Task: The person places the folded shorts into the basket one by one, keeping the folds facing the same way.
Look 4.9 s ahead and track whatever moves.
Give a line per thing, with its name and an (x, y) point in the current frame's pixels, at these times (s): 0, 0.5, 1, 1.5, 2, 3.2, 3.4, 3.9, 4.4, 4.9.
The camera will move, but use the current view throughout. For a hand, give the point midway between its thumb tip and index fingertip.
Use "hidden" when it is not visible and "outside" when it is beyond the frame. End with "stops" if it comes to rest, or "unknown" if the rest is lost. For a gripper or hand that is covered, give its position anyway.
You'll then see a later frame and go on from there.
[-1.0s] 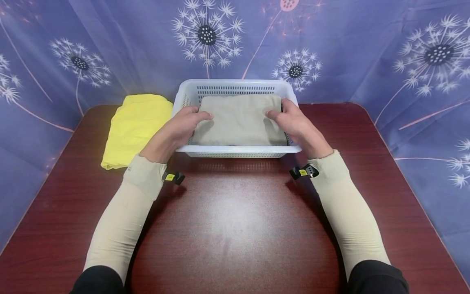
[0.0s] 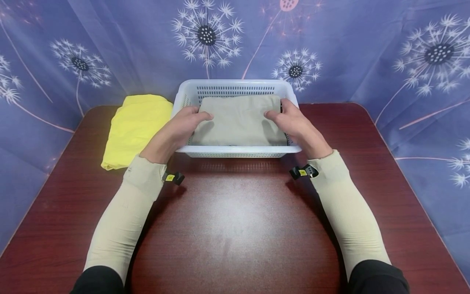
left hand: (218, 115) (218, 114) (217, 113) (214, 111) (212, 110) (207, 109) stops
right hand: (268, 110) (268, 110) (269, 108) (273, 105) (277, 102) (281, 103) (281, 103) (281, 106) (281, 108) (280, 110)

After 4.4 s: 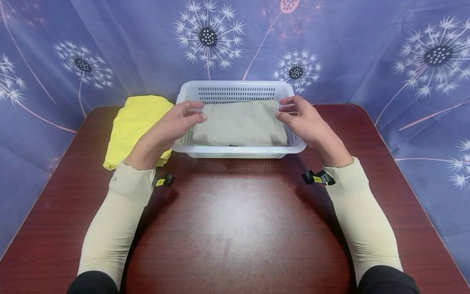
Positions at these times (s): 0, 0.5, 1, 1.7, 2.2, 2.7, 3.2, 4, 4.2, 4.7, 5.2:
left hand: (207, 111) (206, 112) (205, 115) (203, 120) (206, 125) (209, 128) (202, 128) (191, 125) (185, 125) (171, 124) (160, 122)
right hand: (281, 109) (280, 111) (282, 116) (279, 122) (274, 130) (273, 132) (275, 135) (278, 145) (277, 146) (275, 149) (274, 150)

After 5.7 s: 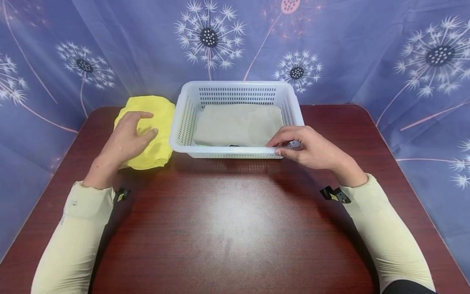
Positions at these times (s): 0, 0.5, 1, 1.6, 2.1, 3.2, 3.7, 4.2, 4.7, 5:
left hand: (156, 122) (150, 122) (151, 126) (153, 130) (155, 131) (156, 132) (157, 135) (158, 137) stops

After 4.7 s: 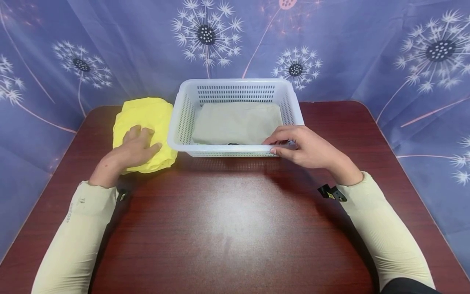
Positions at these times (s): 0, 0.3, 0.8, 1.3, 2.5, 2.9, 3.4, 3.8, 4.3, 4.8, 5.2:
folded yellow shorts: (144, 135) (144, 135) (144, 135) (145, 135) (146, 137) (148, 139) (150, 141) (151, 142) (153, 144) stops
left hand: (158, 138) (158, 138) (159, 137) (159, 137) (160, 140) (161, 143) (164, 145) (164, 146) (167, 149) stops

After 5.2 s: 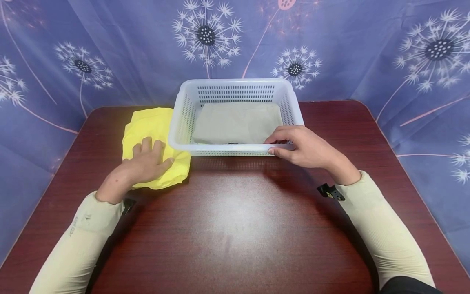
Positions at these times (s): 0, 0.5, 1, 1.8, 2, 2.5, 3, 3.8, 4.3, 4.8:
folded yellow shorts: (155, 147) (156, 149) (157, 151) (157, 154) (157, 155) (156, 158) (157, 161) (157, 162) (157, 163) (158, 167)
left hand: (169, 152) (170, 154) (170, 157) (170, 162) (171, 162) (171, 165) (171, 167) (171, 170) (167, 174) (166, 182)

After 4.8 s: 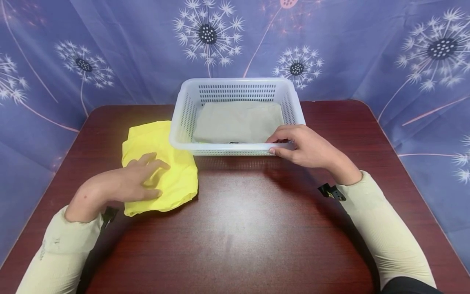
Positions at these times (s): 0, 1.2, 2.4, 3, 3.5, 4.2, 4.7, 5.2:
folded yellow shorts: (159, 166) (159, 173) (161, 176) (160, 176) (160, 177) (161, 178) (163, 181) (166, 184)
left hand: (167, 182) (171, 190) (175, 192) (175, 192) (176, 192) (176, 194) (180, 195) (183, 200)

